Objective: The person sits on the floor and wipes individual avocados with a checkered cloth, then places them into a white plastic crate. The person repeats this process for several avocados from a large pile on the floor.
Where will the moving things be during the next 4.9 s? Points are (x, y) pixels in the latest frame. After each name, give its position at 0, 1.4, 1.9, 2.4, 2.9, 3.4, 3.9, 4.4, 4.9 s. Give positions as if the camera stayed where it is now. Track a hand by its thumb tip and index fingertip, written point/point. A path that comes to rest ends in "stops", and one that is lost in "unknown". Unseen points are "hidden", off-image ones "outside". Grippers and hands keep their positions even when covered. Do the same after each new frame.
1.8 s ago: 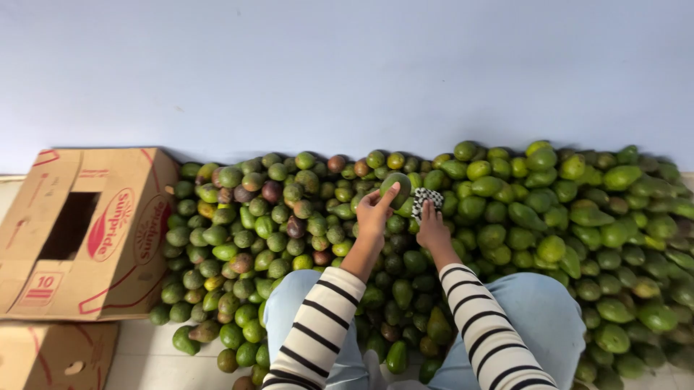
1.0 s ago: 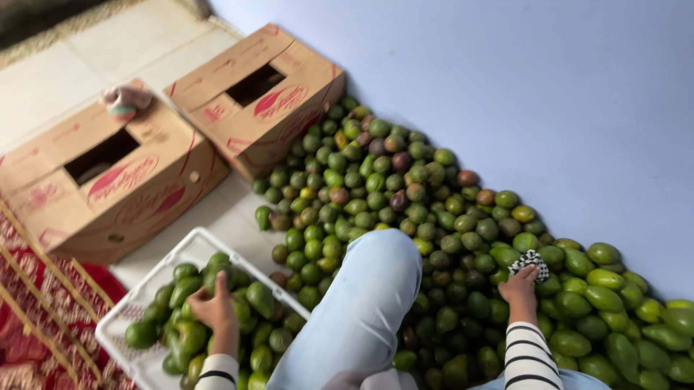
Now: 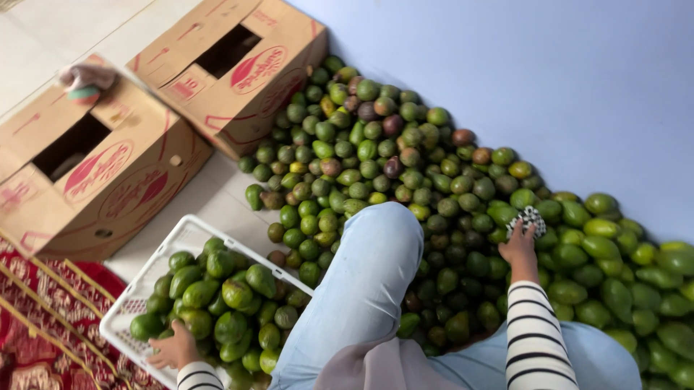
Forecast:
black-and-white checkered cloth: (527, 222) (535, 225) (531, 226) (604, 196) (589, 213) (585, 211) (566, 206) (574, 205) (581, 202)
large green avocado with brown patches: (427, 135) (427, 135) (451, 128) (541, 152) (521, 207) (518, 217) (515, 194) (520, 195) (519, 190)
left hand: (172, 321)/(146, 343) (427, 165)/(434, 132) (447, 145)/(451, 114) (539, 166)/(526, 114) (528, 193)/(529, 190) (524, 178)/(537, 196) (520, 185)/(516, 177) (538, 189)/(514, 169) (523, 178)/(512, 171)
right hand: (501, 244)/(522, 220) (519, 240)/(534, 214) (525, 236)/(535, 219) (593, 204)/(636, 187) (577, 233)/(597, 211) (581, 226)/(608, 205) (538, 225)/(573, 207) (565, 223)/(598, 201) (572, 218)/(604, 197)

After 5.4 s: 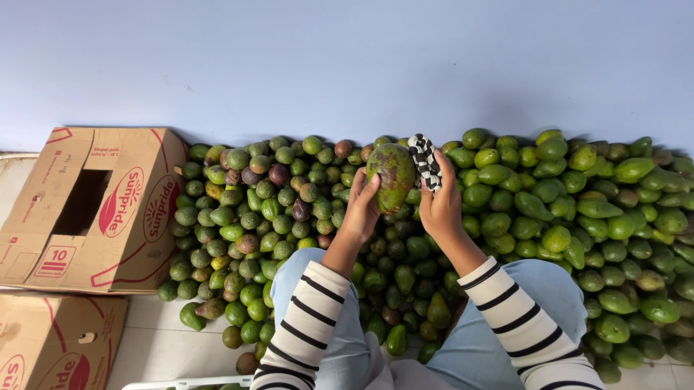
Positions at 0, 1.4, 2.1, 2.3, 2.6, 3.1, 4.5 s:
black-and-white checkered cloth: (425, 161) (444, 151) (444, 153) (436, 160) (444, 156) (436, 155) (449, 161)
large green avocado with brown patches: (390, 175) (411, 161) (406, 160) (400, 155) (408, 161) (404, 150) (416, 162)
left hand: (375, 175)/(382, 171) (395, 145)/(397, 144) (402, 157)/(401, 147) (408, 157)/(391, 148) (394, 155)/(409, 155) (409, 163)/(404, 148) (407, 165)/(416, 166)
right hand: (428, 177)/(440, 151) (443, 167)/(458, 138) (442, 168)/(458, 144) (438, 173)/(449, 149) (441, 168)/(459, 143) (436, 171)/(444, 150) (444, 175)/(462, 150)

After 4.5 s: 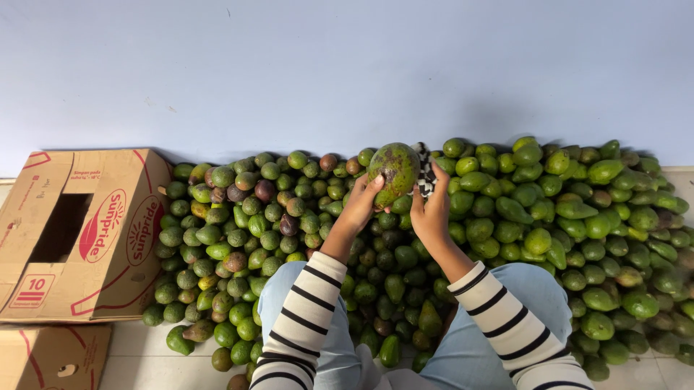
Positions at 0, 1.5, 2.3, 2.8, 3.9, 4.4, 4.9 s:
black-and-white checkered cloth: (424, 170) (428, 179) (432, 176) (427, 179) (422, 188) stops
left hand: (385, 176)/(394, 176) (412, 181)/(387, 145) (378, 167)/(385, 156) (381, 168)/(387, 163) (395, 172)/(383, 165) (414, 187)/(382, 155) (410, 183)/(381, 160)

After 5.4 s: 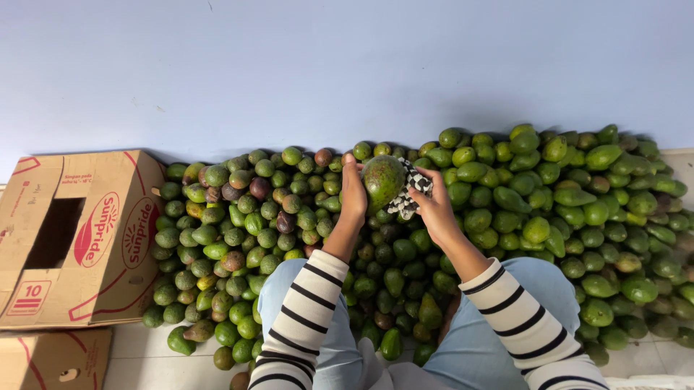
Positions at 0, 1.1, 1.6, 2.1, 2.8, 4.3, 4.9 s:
black-and-white checkered cloth: (410, 187) (420, 181) (402, 201) (398, 191) (396, 187) (397, 184) (412, 180)
large green avocado with brown patches: (383, 181) (389, 174) (381, 170) (348, 160) (337, 153) (363, 161) (378, 171)
left hand: (350, 155)/(366, 164) (411, 188)/(374, 154) (389, 179)/(363, 142) (354, 159)/(331, 137) (348, 148)/(307, 140) (350, 152)/(342, 136) (394, 173)/(364, 145)
right hand: (415, 188)/(420, 169) (420, 184)/(428, 162) (399, 198)/(405, 176) (403, 197)/(408, 167) (407, 194)/(415, 168) (399, 200)/(406, 168) (407, 191)/(422, 162)

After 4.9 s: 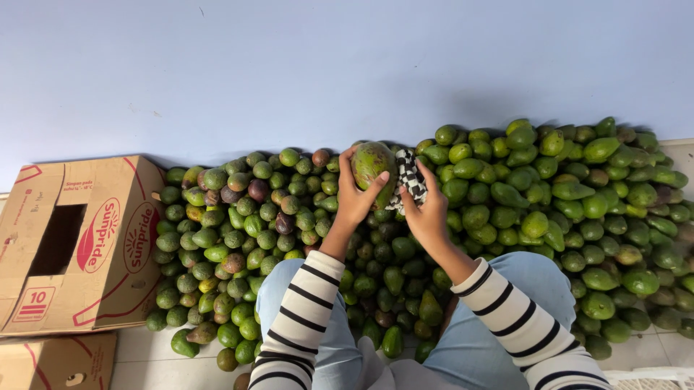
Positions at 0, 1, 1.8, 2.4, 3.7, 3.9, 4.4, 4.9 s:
black-and-white checkered cloth: (408, 179) (413, 176) (412, 173) (412, 174) (409, 173) (408, 167) (408, 165) (389, 201)
large green avocado with brown patches: (374, 170) (380, 169) (377, 168) (379, 166) (378, 175) (379, 180) (379, 182) (348, 171)
left hand: (389, 172)/(360, 145) (396, 175)/(365, 153) (365, 158)/(370, 156) (392, 165)/(371, 151) (386, 168)/(364, 156) (367, 148)/(365, 153) (382, 171)/(374, 155) (347, 160)/(340, 143)
right hand: (403, 189)/(417, 160) (409, 186)/(419, 158) (411, 183)/(419, 152) (411, 184)/(420, 154) (411, 182)/(414, 151) (409, 178)/(413, 148) (411, 181)/(411, 146) (395, 209)/(388, 178)

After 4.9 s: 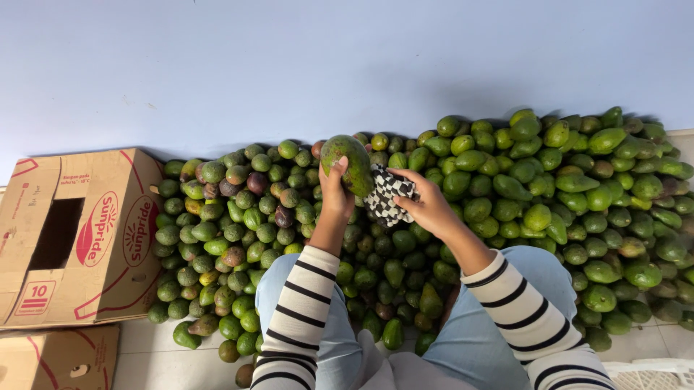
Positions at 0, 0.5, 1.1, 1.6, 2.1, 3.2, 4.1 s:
black-and-white checkered cloth: (389, 195) (397, 160) (403, 160) (403, 164) (408, 181) stops
large green avocado with brown patches: (347, 164) (380, 174) (388, 183) (365, 163) (381, 180) (381, 163) (381, 166)
left hand: (346, 153)/(339, 135) (396, 190)/(375, 141) (392, 200)/(389, 152) (363, 157)/(352, 137) (352, 160)/(361, 155) (398, 173)/(365, 151) (384, 158)/(363, 148)
right hand: (395, 203)/(388, 171) (412, 172)/(396, 150) (418, 171)/(399, 143) (406, 177)/(408, 142) (402, 182)/(399, 153) (409, 181)/(415, 155) (408, 175)/(415, 149)

